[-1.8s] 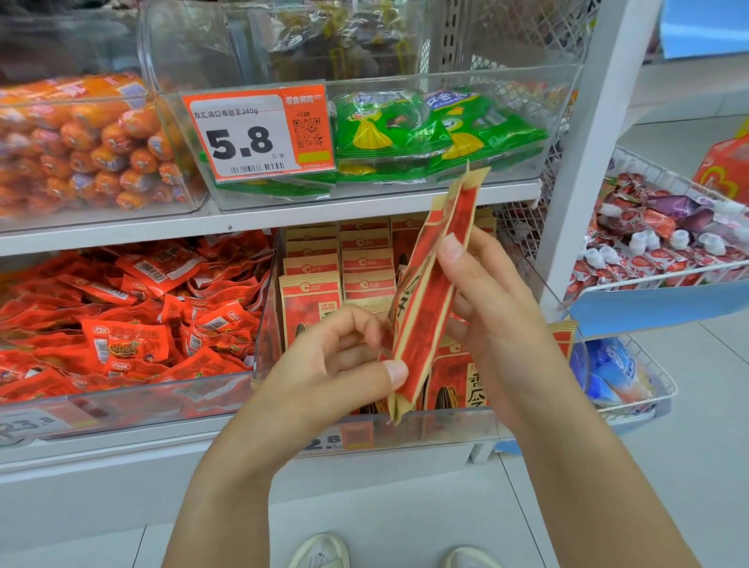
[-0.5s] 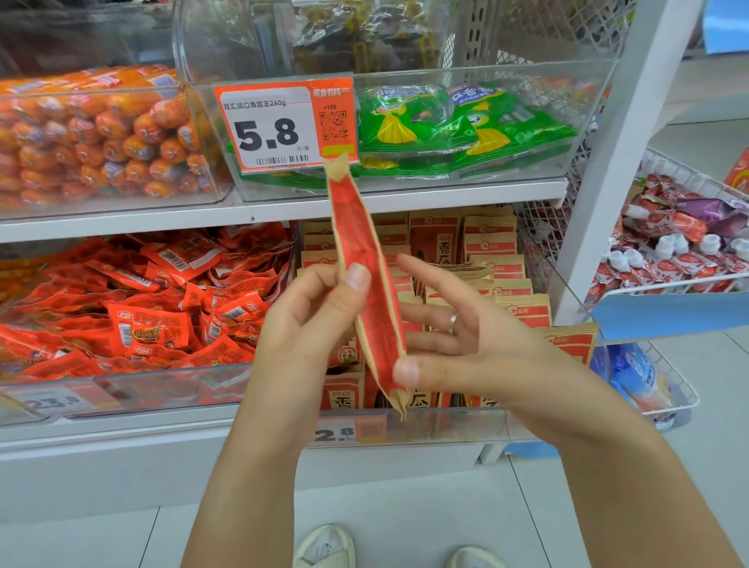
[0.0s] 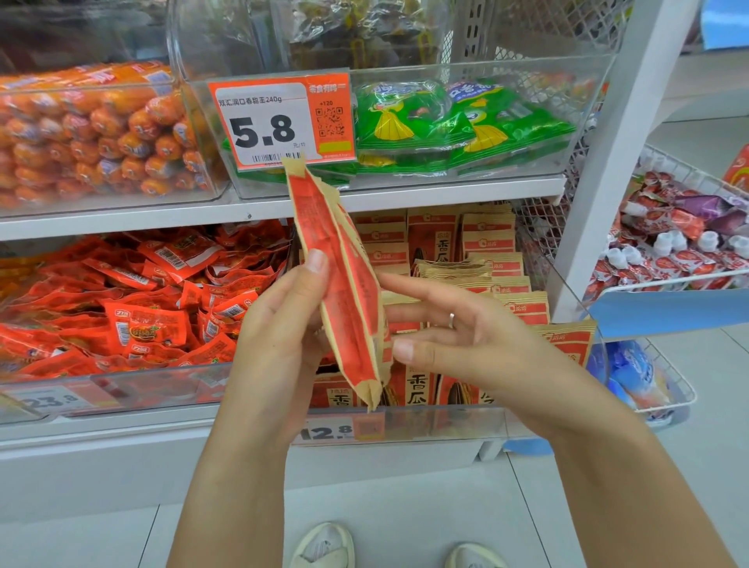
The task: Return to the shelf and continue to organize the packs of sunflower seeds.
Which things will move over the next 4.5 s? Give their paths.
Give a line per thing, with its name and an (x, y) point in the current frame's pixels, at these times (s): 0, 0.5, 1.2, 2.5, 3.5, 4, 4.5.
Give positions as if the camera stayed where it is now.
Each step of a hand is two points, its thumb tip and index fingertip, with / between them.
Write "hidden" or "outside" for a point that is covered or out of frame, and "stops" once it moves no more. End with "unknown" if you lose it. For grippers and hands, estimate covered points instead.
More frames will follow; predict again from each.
red and tan sunflower seed pack: (342, 285) (373, 278) (406, 327) (485, 276) (433, 220) (426, 234) (450, 225)
left hand: (318, 251)/(346, 263) (337, 250)/(360, 266) (379, 278)/(355, 267) (424, 311)/(425, 299) (394, 292)/(387, 297) (376, 301)/(382, 313) (402, 301)/(408, 327)
right hand: (397, 356)/(374, 273) (377, 330)/(363, 291) (432, 263)/(414, 273) (545, 218)/(513, 227) (420, 268)/(421, 248) (416, 275)/(424, 258) (451, 245)/(425, 230)

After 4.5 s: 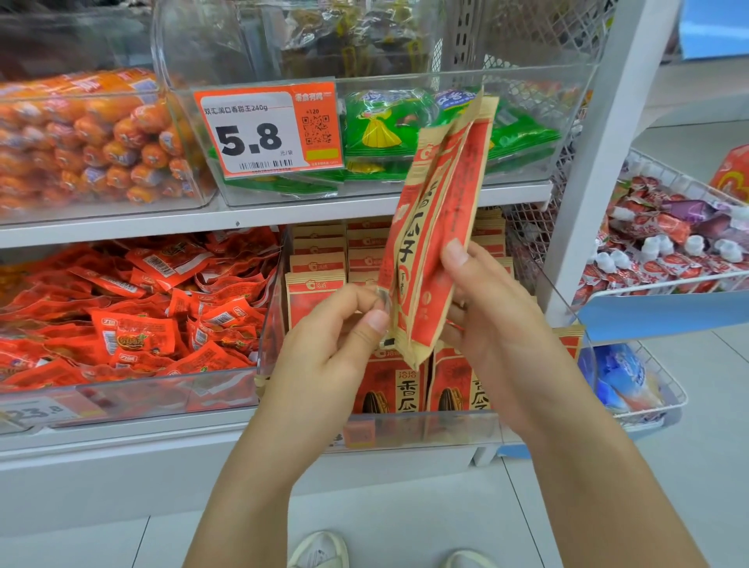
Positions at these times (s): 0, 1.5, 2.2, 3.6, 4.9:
red and tan sunflower seed pack: (435, 232) (370, 314) (387, 351) (317, 239) (310, 308)
left hand: (388, 309)/(395, 335) (315, 258)/(338, 259) (350, 276)/(364, 283) (262, 349)/(268, 377) (261, 353)/(280, 357)
right hand: (435, 253)/(412, 237) (383, 335)/(373, 265) (374, 300)/(352, 266) (336, 229)/(330, 210) (295, 358)/(299, 339)

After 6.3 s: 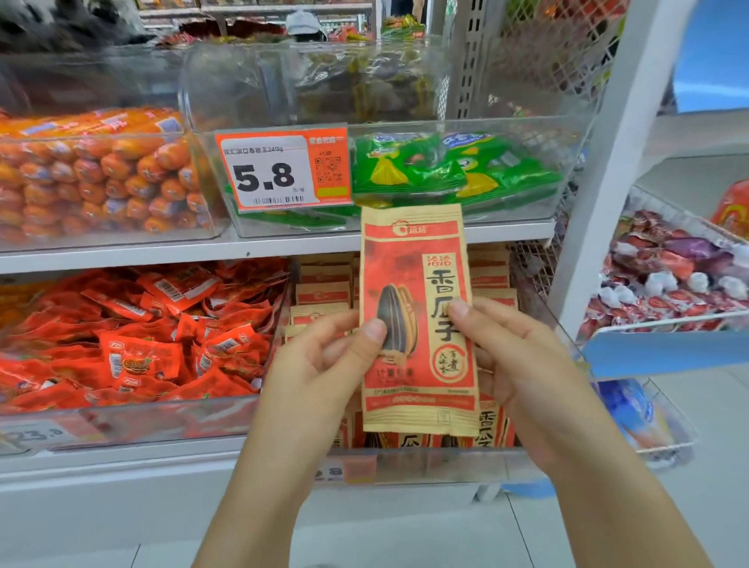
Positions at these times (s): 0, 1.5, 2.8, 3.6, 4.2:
red and tan sunflower seed pack: (418, 320) (377, 344) (438, 397) (432, 279) (466, 269)
left hand: (383, 331)/(394, 311) (389, 343)/(361, 317) (432, 332)/(441, 359) (414, 353)/(411, 346) (416, 335)/(433, 347)
right hand: (455, 313)/(422, 316) (419, 329)/(385, 310) (441, 310)/(429, 303) (435, 321)/(432, 272) (446, 309)/(453, 263)

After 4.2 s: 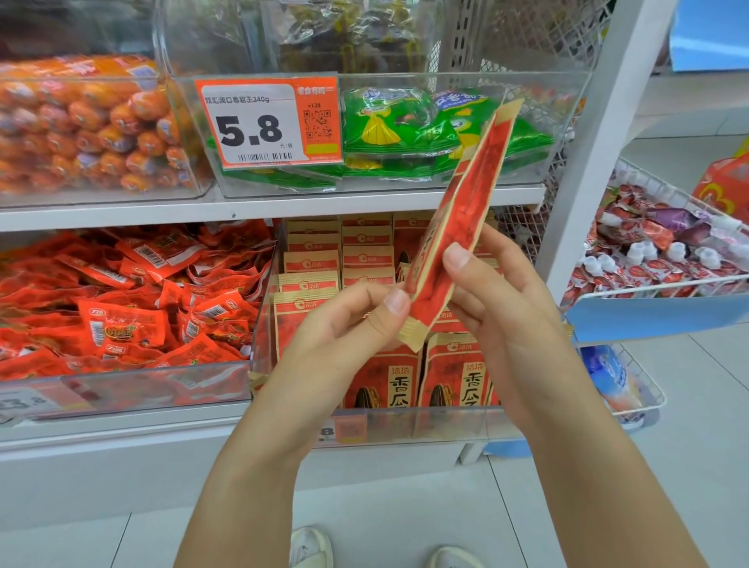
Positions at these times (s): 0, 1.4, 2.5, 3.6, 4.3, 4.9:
red and tan sunflower seed pack: (459, 225) (433, 266) (465, 306) (423, 318) (410, 348) (406, 335)
left hand: (409, 288)/(425, 305) (435, 334)/(392, 270) (439, 324)/(426, 306) (415, 295)/(403, 287) (414, 316)/(402, 322) (395, 293)/(399, 306)
right hand: (439, 263)/(445, 223) (444, 263)/(448, 258) (496, 243)/(467, 272) (452, 258)/(428, 293) (397, 285)/(397, 258) (411, 283)/(388, 263)

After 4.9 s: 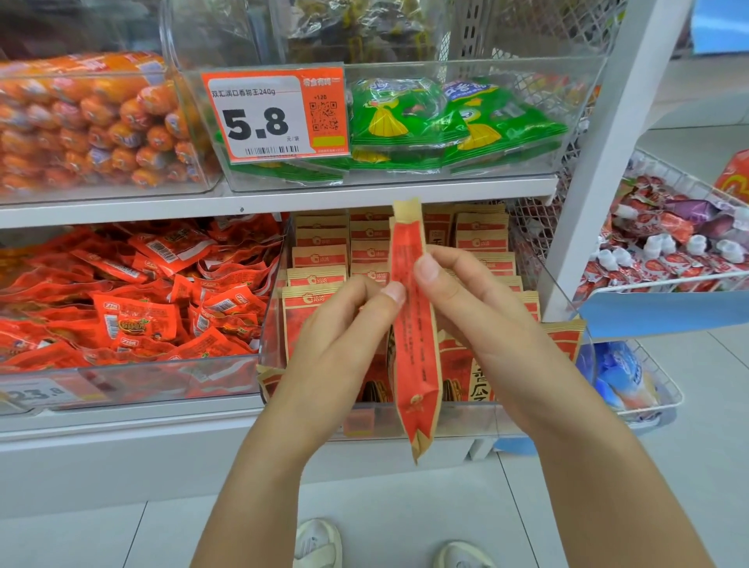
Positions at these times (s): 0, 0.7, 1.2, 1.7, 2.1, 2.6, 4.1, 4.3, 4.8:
red and tan sunflower seed pack: (413, 328) (434, 248) (481, 225) (437, 215) (352, 219) (289, 255) hidden (281, 383) (281, 383)
red and tan sunflower seed pack: hidden hidden hidden (320, 391) (320, 391) (320, 391) (313, 354) (299, 302) (320, 276)
left hand: (402, 286)/(406, 299) (396, 271)/(405, 280) (421, 312)/(444, 329) (362, 291)/(387, 296) (309, 304)/(306, 295) (287, 333)/(284, 300) (278, 318)/(277, 326) (253, 261)/(259, 265) (274, 224)/(274, 208)
right hand: (417, 275)/(395, 256) (412, 290)/(439, 218) (439, 252)/(483, 216) (456, 250)/(443, 227) (373, 247)/(379, 227) (339, 245)/(330, 233) (357, 250)/(337, 268) (349, 297)/(332, 271) (352, 298)/(343, 277)

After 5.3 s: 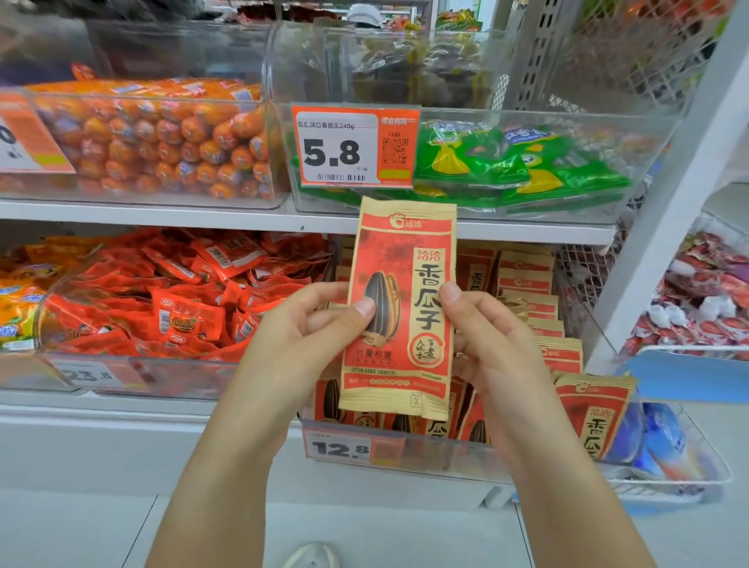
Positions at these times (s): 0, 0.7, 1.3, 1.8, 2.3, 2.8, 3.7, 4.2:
red and tan sunflower seed pack: (400, 308) (419, 315) (399, 334) (405, 370) (411, 376) (357, 284) (390, 317) (409, 335)
left hand: (370, 305)/(376, 292) (390, 310)/(400, 293) (407, 296)/(390, 289) (407, 317)/(406, 328) (417, 340)/(412, 307) (376, 345)/(345, 257) unknown
right hand: (445, 291)/(425, 312) (475, 279)/(435, 274) (387, 322)/(395, 272) (415, 282)/(405, 302) (432, 268)/(424, 292) (390, 299)/(392, 297) (404, 287)/(404, 261) (440, 291)/(437, 278)

